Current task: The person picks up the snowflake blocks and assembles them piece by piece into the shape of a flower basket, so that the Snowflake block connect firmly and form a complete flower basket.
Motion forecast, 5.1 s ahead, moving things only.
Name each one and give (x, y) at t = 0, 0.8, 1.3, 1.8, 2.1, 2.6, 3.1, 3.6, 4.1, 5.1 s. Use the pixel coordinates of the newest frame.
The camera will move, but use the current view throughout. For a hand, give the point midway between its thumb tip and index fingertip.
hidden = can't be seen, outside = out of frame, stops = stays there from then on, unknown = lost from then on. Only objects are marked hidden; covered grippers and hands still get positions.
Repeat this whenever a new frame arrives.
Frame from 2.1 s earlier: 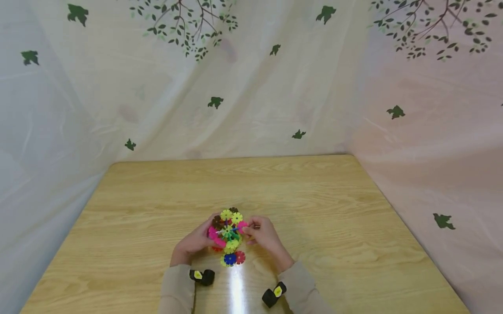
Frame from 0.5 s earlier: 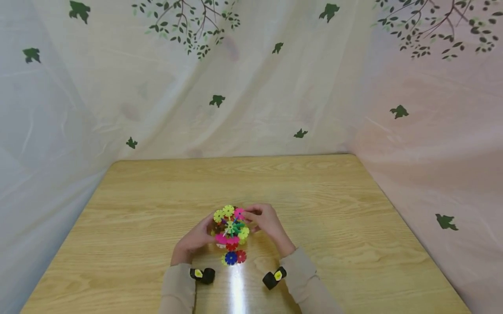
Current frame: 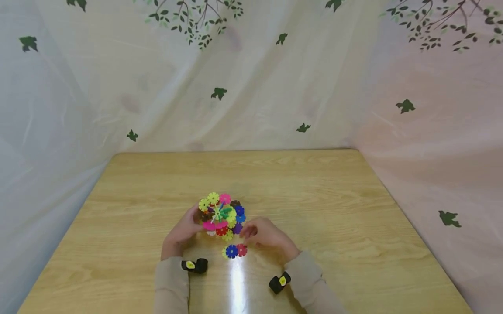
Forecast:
multicolored snowflake block basket: (217, 214) (222, 215) (230, 219) (231, 222) (232, 222) (232, 226) (233, 224) (236, 221) (269, 207) (297, 206)
red snowflake block: (242, 250) (246, 249) (250, 213) (249, 215) (249, 214) (249, 219) (250, 216) (253, 214) (284, 204) (311, 206)
left hand: (214, 214) (218, 215) (225, 218) (229, 222) (229, 222) (229, 227) (230, 224) (229, 221) (225, 219) (223, 221)
right hand: (242, 238) (248, 241) (253, 214) (251, 215) (251, 219) (252, 225) (251, 222) (254, 219) (285, 208) (313, 208)

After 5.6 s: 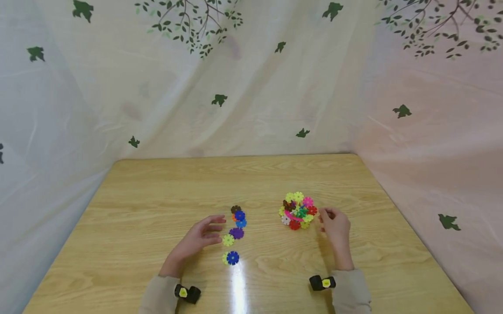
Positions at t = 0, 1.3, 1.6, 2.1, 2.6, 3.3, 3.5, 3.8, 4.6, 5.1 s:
yellow snowflake block: (228, 240) (228, 240) (228, 238) (232, 236) (233, 233) (234, 233) (235, 233) (236, 232) (226, 227) (226, 227)
purple snowflake block: (240, 233) (239, 232) (245, 230) (243, 229) (243, 229) (243, 231) (244, 230) (244, 228) (233, 223) (233, 223)
left hand: (224, 227) (227, 240) (226, 239) (230, 233) (232, 230) (233, 229) (234, 229) (235, 229) (225, 226) (226, 225)
right hand: (321, 209) (239, 233) (244, 232) (244, 230) (243, 231) (242, 233) (242, 232) (243, 230) (236, 234) (235, 237)

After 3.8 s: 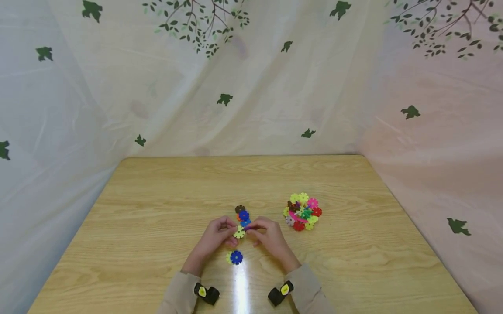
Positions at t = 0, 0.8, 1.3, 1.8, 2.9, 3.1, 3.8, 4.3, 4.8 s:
yellow snowflake block: (240, 232) (230, 227) (230, 227) (230, 227) (230, 227) (230, 228) (230, 229) (227, 232) (227, 233)
purple snowflake block: (248, 229) (237, 223) (237, 223) (237, 223) (236, 222) (236, 223) (236, 226) stops
left hand: (239, 229) (229, 226) (230, 225) (230, 225) (231, 222) (231, 223) (233, 225) stops
right hand: (247, 230) (240, 234) (238, 237) (246, 225) (246, 223) (246, 223) (244, 225) stops

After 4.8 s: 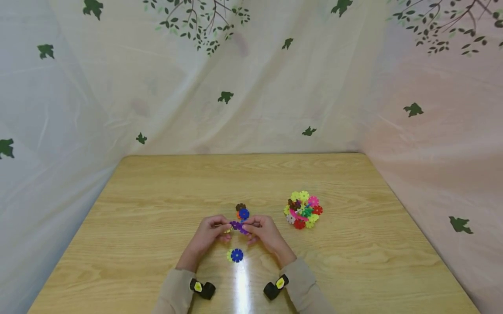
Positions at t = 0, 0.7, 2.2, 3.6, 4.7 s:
yellow snowflake block: (228, 230) (227, 229) (228, 230) (219, 223) (224, 229)
purple snowflake block: (235, 225) (235, 223) (235, 224) (226, 218) (230, 224)
purple snowflake block: (243, 229) (243, 227) (243, 226) (234, 219) (237, 227)
dark blue snowflake block: (237, 255) (237, 255) (237, 255) (242, 232) (245, 231)
left hand: (233, 226) (233, 225) (232, 224) (223, 219) (227, 226)

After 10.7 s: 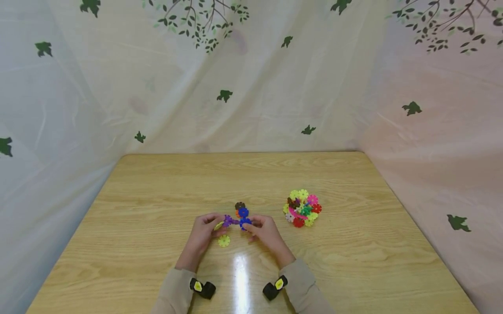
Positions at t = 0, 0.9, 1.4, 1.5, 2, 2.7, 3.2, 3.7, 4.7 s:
yellow snowflake block: (219, 225) (220, 226) (220, 225) (220, 226) (222, 227) (221, 225) (215, 223) (205, 218) (214, 224)
purple snowflake block: (227, 221) (228, 221) (228, 221) (228, 220) (230, 223) (228, 220) (222, 217) (209, 210) (218, 216)
purple snowflake block: (236, 222) (236, 222) (236, 223) (236, 222) (237, 224) (235, 221) (230, 216) (217, 207) (226, 213)
dark blue snowflake block: (245, 224) (246, 224) (245, 223) (246, 224) (245, 225) (243, 222) (239, 217) (224, 204) (233, 211)
yellow snowflake block: (224, 241) (224, 241) (224, 241) (224, 241) (224, 241) (224, 241) (224, 241) (225, 241) (242, 217)
left hand: (227, 218) (228, 218) (227, 218) (227, 218) (230, 220) (227, 217) (222, 215) (208, 209) (217, 216)
right hand: (243, 225) (243, 223) (244, 224) (244, 224) (243, 226) (241, 220) (241, 222) (225, 240) (242, 217)

